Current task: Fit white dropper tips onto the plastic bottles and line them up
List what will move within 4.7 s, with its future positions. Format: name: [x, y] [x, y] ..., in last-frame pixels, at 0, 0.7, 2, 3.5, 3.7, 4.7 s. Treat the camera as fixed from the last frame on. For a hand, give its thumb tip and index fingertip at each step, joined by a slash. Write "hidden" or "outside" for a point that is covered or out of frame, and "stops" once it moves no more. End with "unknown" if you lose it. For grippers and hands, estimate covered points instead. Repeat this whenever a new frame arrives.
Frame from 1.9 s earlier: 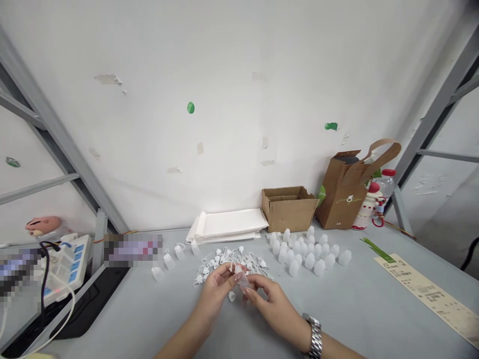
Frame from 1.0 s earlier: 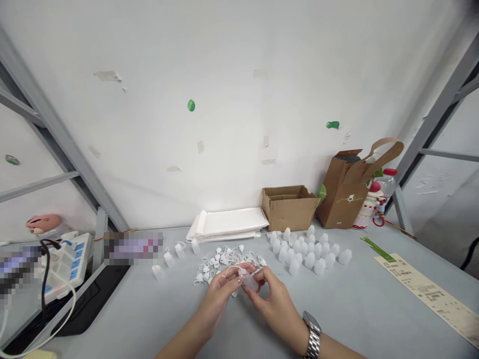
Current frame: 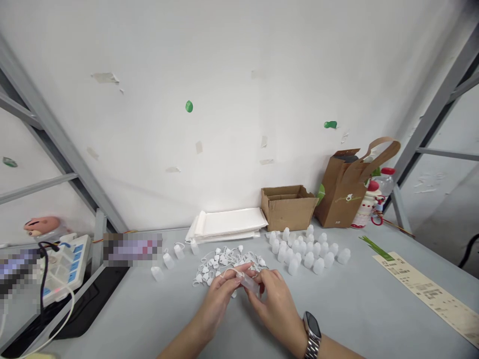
translucent plastic bottle: [250, 284] [251, 284] [248, 283] [247, 282] [246, 284] [240, 277]
left hand: [243, 276]/[251, 264] [242, 274]/[251, 266] [241, 277]/[250, 262] [238, 276]/[247, 271] [240, 274]/[246, 274] [244, 277]/[241, 272]
right hand: [251, 284]/[254, 291] [252, 284]/[255, 291] [244, 286]/[258, 294] [243, 291]/[257, 292] [241, 295]/[256, 294] [245, 282]/[238, 292]

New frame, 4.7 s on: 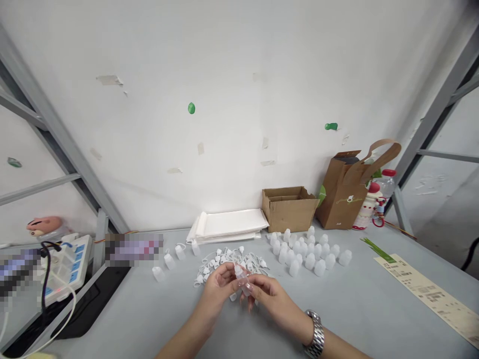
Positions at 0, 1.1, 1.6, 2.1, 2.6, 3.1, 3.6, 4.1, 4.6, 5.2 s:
translucent plastic bottle: [242, 278] [251, 265] [247, 269] [246, 270] [244, 273] [245, 280] [245, 283] [246, 284] [249, 285] [247, 279]
white dropper tip with tether: hidden hidden hidden hidden [232, 266] [237, 266] [238, 270] [239, 273] [241, 275] [237, 272]
left hand: [245, 278]/[242, 273] [236, 271]/[238, 267] [232, 275]/[241, 272] [231, 272]/[237, 271] [235, 265]/[236, 264] [237, 265]/[242, 262] [236, 267]/[235, 260] [238, 267]/[238, 261] [241, 270]/[238, 264] [242, 273]/[240, 269]
right hand: [246, 283]/[239, 293] [253, 271]/[249, 278] [249, 273]/[247, 282] [248, 275]/[245, 283] [247, 281]/[244, 286] [245, 286]/[248, 292] [246, 293]/[253, 296] [248, 294]/[254, 295] [250, 292]/[255, 295] [247, 280]/[251, 293]

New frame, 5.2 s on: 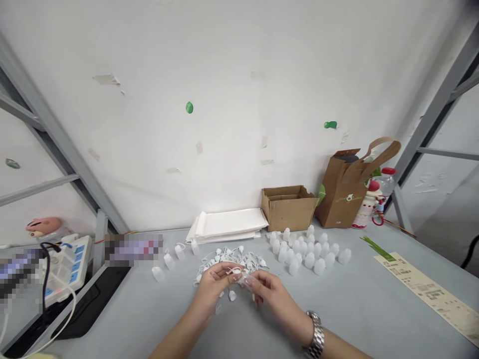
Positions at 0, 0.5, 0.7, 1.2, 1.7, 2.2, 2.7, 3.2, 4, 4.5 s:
translucent plastic bottle: [246, 278] [245, 281] [244, 278] [245, 279] [246, 280] [246, 278] [244, 279] [245, 281] [256, 270] [251, 277]
white dropper tip with tether: [237, 271] [238, 273] [235, 270] [236, 270] [235, 270] [235, 269] [235, 271] [235, 272] [242, 263] [237, 270]
left hand: [241, 273]/[239, 268] [242, 274]/[239, 270] [241, 272]/[237, 269] [240, 272]/[236, 269] [238, 270]/[235, 267] [238, 269]/[235, 267] [238, 271]/[234, 269] [239, 273]/[236, 267] [241, 271]/[238, 281] [223, 256]/[225, 250]
right hand: [246, 280]/[250, 292] [251, 271]/[247, 294] [247, 276]/[249, 283] [250, 270]/[245, 289] [253, 268]/[246, 296] [250, 270]/[247, 289] [249, 273]/[247, 288] [249, 277]/[248, 296] [253, 268]/[256, 279] [251, 278]/[253, 285]

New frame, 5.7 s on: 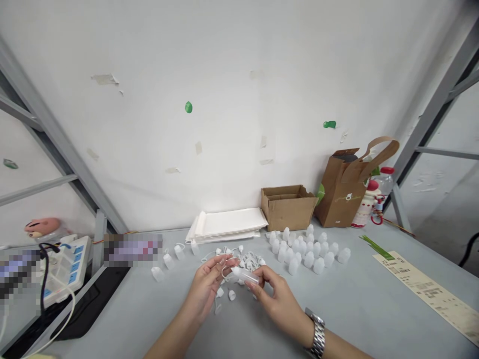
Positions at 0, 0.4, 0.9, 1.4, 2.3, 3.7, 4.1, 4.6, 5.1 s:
translucent plastic bottle: [249, 277] [249, 278] [249, 279] [249, 276] [248, 274] [178, 262] [178, 262] [176, 263] [174, 264]
left hand: [226, 258]/[229, 256] [228, 259]/[231, 256] [231, 263]/[232, 259] [227, 257]/[235, 257] [238, 266]/[238, 262] [186, 256]/[183, 255] [187, 256]/[183, 256] [185, 255]/[181, 262] [183, 255]/[180, 266]
right hand: [249, 281]/[253, 288] [249, 281]/[254, 289] [249, 282]/[255, 292] [251, 278]/[252, 287] [248, 280]/[244, 273] [250, 280]/[244, 273] [255, 273]/[250, 266] [285, 246]/[284, 249] [285, 246]/[284, 250]

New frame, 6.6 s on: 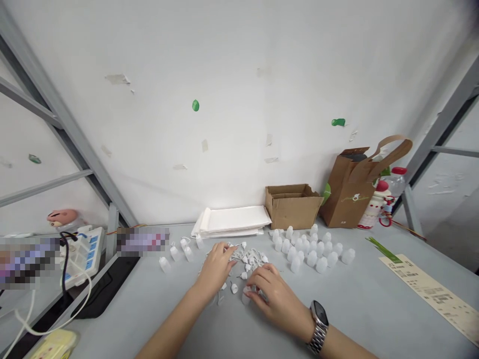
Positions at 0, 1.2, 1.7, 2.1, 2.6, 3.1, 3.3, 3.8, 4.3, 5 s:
translucent plastic bottle: [246, 295] [245, 303] [252, 280] [251, 270] [252, 270] [252, 272] [252, 271] [253, 273] stops
white dropper tip with tether: [233, 248] [229, 251] [234, 255] [241, 259] [246, 262] [244, 264] [244, 263] [244, 267] stops
left hand: [232, 259]/[237, 250] [226, 251]/[232, 251] [234, 256]/[239, 251] [238, 262]/[245, 257] [242, 267]/[250, 259] [242, 262]/[247, 262] [241, 263]/[248, 260] [243, 265]/[250, 262] [246, 266]/[246, 266] [245, 268]/[252, 263]
right hand: [249, 291]/[246, 292] [248, 309]/[237, 297] [252, 287]/[243, 272] [253, 276]/[250, 272] [253, 276]/[251, 271] [253, 279]/[247, 270] [254, 277]/[252, 273] [253, 279]/[248, 273] stops

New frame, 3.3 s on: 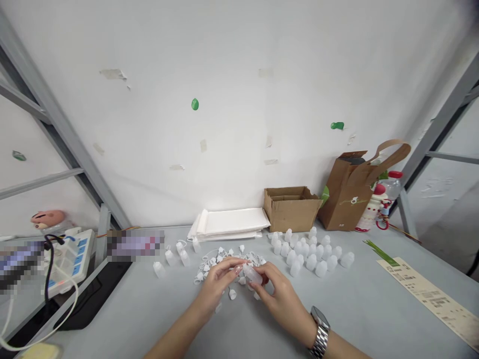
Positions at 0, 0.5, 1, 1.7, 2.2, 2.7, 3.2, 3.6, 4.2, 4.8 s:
left hand: [240, 267]/[248, 264] [243, 269]/[250, 266] [246, 271]/[245, 271] [245, 272]/[252, 267] [244, 271]/[251, 266] [244, 273]/[254, 263] [244, 270]/[253, 263] [246, 275]/[254, 266] [247, 278]/[251, 265] [245, 271]/[253, 264]

